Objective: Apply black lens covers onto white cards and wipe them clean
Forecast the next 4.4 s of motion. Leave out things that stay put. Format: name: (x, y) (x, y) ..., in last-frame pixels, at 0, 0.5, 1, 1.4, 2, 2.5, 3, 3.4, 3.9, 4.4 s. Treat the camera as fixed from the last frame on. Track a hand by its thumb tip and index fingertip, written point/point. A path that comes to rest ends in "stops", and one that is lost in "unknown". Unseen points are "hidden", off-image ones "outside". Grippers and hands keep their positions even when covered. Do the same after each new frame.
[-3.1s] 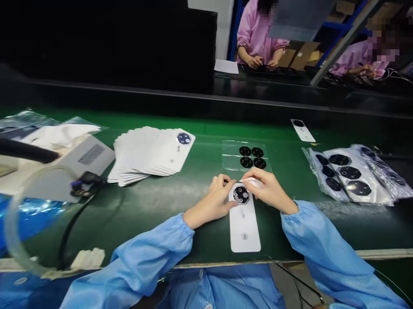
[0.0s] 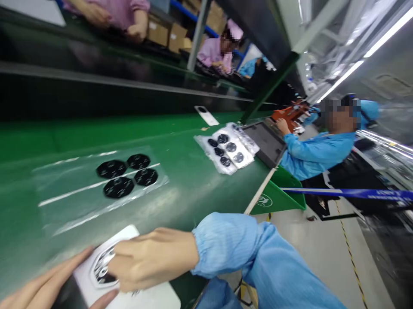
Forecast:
right hand: (115, 285)/(124, 274) (133, 210)/(142, 198) unknown

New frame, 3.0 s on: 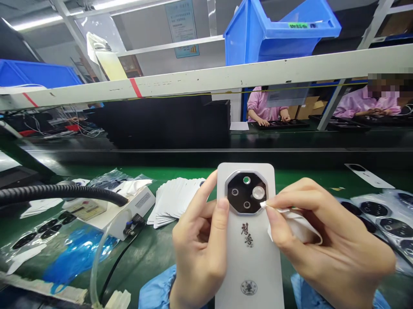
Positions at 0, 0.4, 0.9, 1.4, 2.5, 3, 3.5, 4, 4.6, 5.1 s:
white phone back card: (248, 240) (250, 239) (250, 243) (252, 246) (252, 247) (254, 246) (249, 246) (253, 249) (251, 246) (249, 247)
white wiping cloth: (296, 225) (276, 227) (271, 228) (293, 234) (294, 240) (293, 241) (259, 215) (278, 236) (273, 231) (270, 233)
left hand: (227, 200)/(218, 172) (236, 213)/(228, 177) (235, 216)/(232, 178) (227, 205)/(222, 177) (231, 205)/(224, 179) (236, 204)/(228, 177) (234, 212)/(226, 181) (233, 212)/(223, 184) (237, 213)/(227, 181) (229, 211)/(218, 182)
right hand: (271, 206)/(272, 211) (258, 211)/(253, 207) (253, 212)/(246, 211) (274, 220)/(279, 221) (279, 226)/(284, 231) (279, 224)/(281, 225) (265, 230)/(249, 216) (279, 232)/(264, 232) (263, 224)/(255, 222) (266, 229)/(261, 235)

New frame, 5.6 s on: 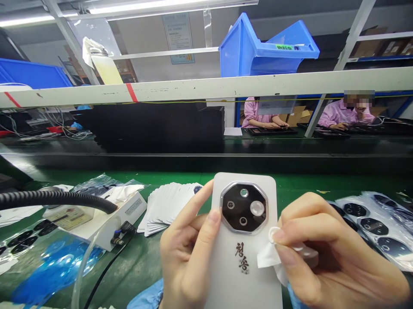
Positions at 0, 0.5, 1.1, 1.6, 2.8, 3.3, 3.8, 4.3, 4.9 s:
white phone back card: (245, 249) (241, 247) (239, 246) (240, 249) (245, 255) (244, 254) (237, 253) (239, 250) (232, 249)
white wiping cloth: (281, 254) (252, 223) (249, 221) (275, 247) (248, 214) (302, 254) (339, 269) (252, 223) (240, 219)
left hand: (222, 205)/(213, 183) (221, 214)/(213, 188) (220, 214)/(208, 187) (216, 205)/(212, 185) (227, 220)/(220, 190) (219, 207)/(211, 180) (213, 207)/(203, 179) (221, 215)/(215, 182) (215, 218)/(207, 187)
right hand: (276, 237)/(284, 245) (255, 232)/(244, 220) (266, 236)/(240, 223) (273, 226)/(269, 233) (261, 228)/(240, 225) (328, 228)/(326, 239) (388, 248)/(378, 244) (263, 227)/(247, 227) (260, 235)/(234, 221)

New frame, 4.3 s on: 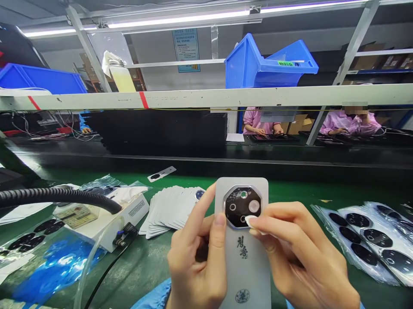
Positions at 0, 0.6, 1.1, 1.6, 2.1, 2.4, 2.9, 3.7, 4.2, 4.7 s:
white phone back card: (244, 245) (238, 245) (244, 249) (244, 249) (247, 247) (242, 269) (245, 278) stops
white wiping cloth: (255, 224) (243, 221) (294, 252) (287, 248) (285, 237) (272, 210) (270, 216) hidden hidden (273, 221)
black octagonal lens cover: hidden hidden hidden hidden hidden (254, 219) (254, 219) (255, 217) (255, 213) (226, 214)
left hand: (227, 215)/(222, 184) (221, 217)/(215, 189) (222, 205)/(219, 185) (226, 208)/(216, 185) (228, 207)/(220, 186) (237, 239)/(236, 226) (248, 227)/(248, 221) (257, 217)/(251, 212) (261, 217)/(254, 209) (221, 208)/(226, 208)
right hand: (266, 229)/(250, 227) (262, 237)/(238, 223) (277, 233)/(274, 237) (274, 232)/(271, 234) (280, 217)/(277, 222) (271, 198)/(270, 202) (263, 226)/(262, 208) (262, 225)/(261, 211) (262, 226)/(261, 210) (261, 224)/(261, 214)

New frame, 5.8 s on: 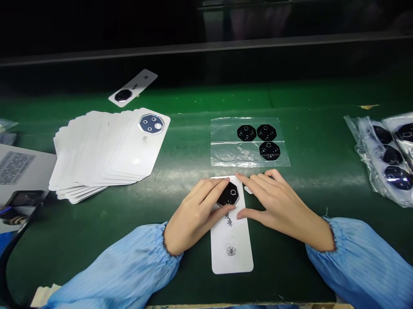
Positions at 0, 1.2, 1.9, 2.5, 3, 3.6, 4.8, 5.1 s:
white wiping cloth: (248, 189) (248, 190) (248, 190) (247, 191) (248, 191) (247, 191) (247, 191) (247, 201)
left hand: (231, 207)/(233, 181) (229, 206)/(230, 177) (228, 204)/(226, 176) (231, 203)/(228, 177) (226, 204)/(228, 179) (226, 202)/(227, 178) (227, 203)/(230, 177) (225, 203)/(226, 174)
right hand: (238, 216)/(236, 175) (238, 213)/(236, 176) (237, 213)/(236, 176) (238, 214)/(235, 176) (239, 213)/(236, 175) (239, 213)/(236, 174) (239, 212)/(236, 175) (239, 211)/(227, 185)

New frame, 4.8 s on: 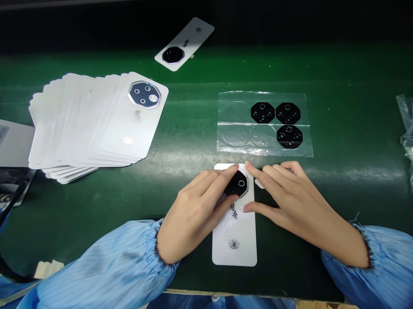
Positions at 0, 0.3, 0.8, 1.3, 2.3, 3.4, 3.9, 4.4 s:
white phone back card: (234, 215) (234, 215) (234, 215) (238, 220) (380, 36) outside stops
white wiping cloth: (259, 184) (258, 196) (253, 195) (273, 202) hidden hidden hidden hidden
black octagonal lens cover: (235, 184) (231, 186) (225, 188) (222, 206) outside outside stops
white phone back card: (136, 117) (136, 117) (136, 117) (136, 117) (126, 117) (228, 223) stops
blue protective film: (145, 94) (145, 94) (145, 94) (145, 94) (144, 90) (228, 189) (228, 192) (232, 191)
left hand: (234, 196)/(240, 167) (232, 196)/(236, 163) (237, 212)/(234, 162) (224, 187)/(219, 181) (129, 121)/(102, 101) (223, 194)/(227, 179) (228, 176)/(223, 170) (230, 174)/(230, 176)
right hand: (247, 207)/(246, 164) (247, 206)/(236, 176) (251, 196)/(233, 179) (242, 204)/(248, 207) outside (235, 217)/(234, 170) (230, 219)/(234, 174) (235, 217)/(235, 173)

